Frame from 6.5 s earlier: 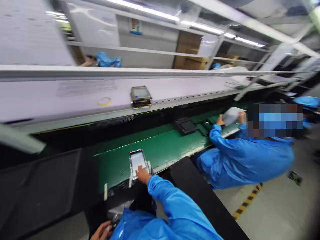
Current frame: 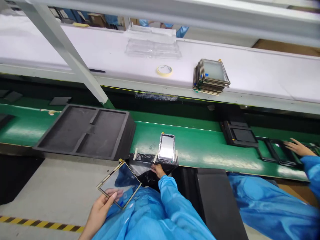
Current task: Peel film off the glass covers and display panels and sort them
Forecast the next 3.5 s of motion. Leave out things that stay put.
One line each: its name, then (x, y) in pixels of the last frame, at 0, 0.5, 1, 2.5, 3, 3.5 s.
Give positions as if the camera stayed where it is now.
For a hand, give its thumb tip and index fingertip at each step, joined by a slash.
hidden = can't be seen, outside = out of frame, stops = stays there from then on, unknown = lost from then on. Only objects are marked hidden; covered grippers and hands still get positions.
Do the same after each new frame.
gold-edged glass cover: (120, 185) (119, 188) (121, 180) (209, 74) (205, 99) (200, 127)
stack of gold-edged glass covers: (212, 76) (212, 76) (212, 76) (212, 76) (208, 105) (203, 137)
left hand: (116, 192)/(119, 191) (116, 194)/(117, 194) (118, 186)/(120, 185) (177, 102)/(172, 100) unknown

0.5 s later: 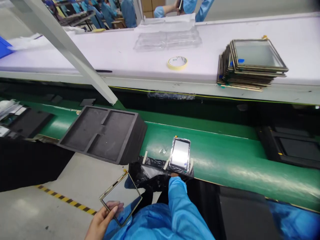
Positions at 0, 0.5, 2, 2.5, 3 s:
gold-edged glass cover: (122, 199) (124, 190) (244, 63) (236, 99) (227, 140)
stack of gold-edged glass covers: (251, 64) (251, 64) (251, 64) (242, 108) (231, 156)
left hand: (117, 206)/(120, 205) (120, 197)/(123, 195) (192, 104)/(185, 101) unknown

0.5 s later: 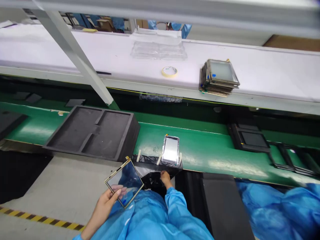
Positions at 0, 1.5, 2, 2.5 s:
gold-edged glass cover: (125, 183) (217, 76) (213, 102) (208, 131)
stack of gold-edged glass covers: (219, 77) (219, 77) (215, 107) (211, 141)
left hand: (122, 189)/(123, 188) (183, 105)/(178, 102) unknown
right hand: (159, 172)/(159, 174) (227, 82)/(230, 83) unknown

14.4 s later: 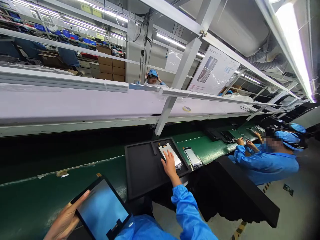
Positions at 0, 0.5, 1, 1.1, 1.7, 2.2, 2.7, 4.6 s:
dark glossy display panel: hidden hidden (121, 187) (125, 187) (147, 170) (141, 166) (144, 165) hidden
right hand: (162, 160)/(162, 153) (164, 155)/(165, 151) (142, 174)/(142, 161) (135, 185)/(137, 167) (152, 172)/(150, 163) (155, 160)/(153, 154) (164, 165)/(167, 154) (14, 159)/(8, 154)

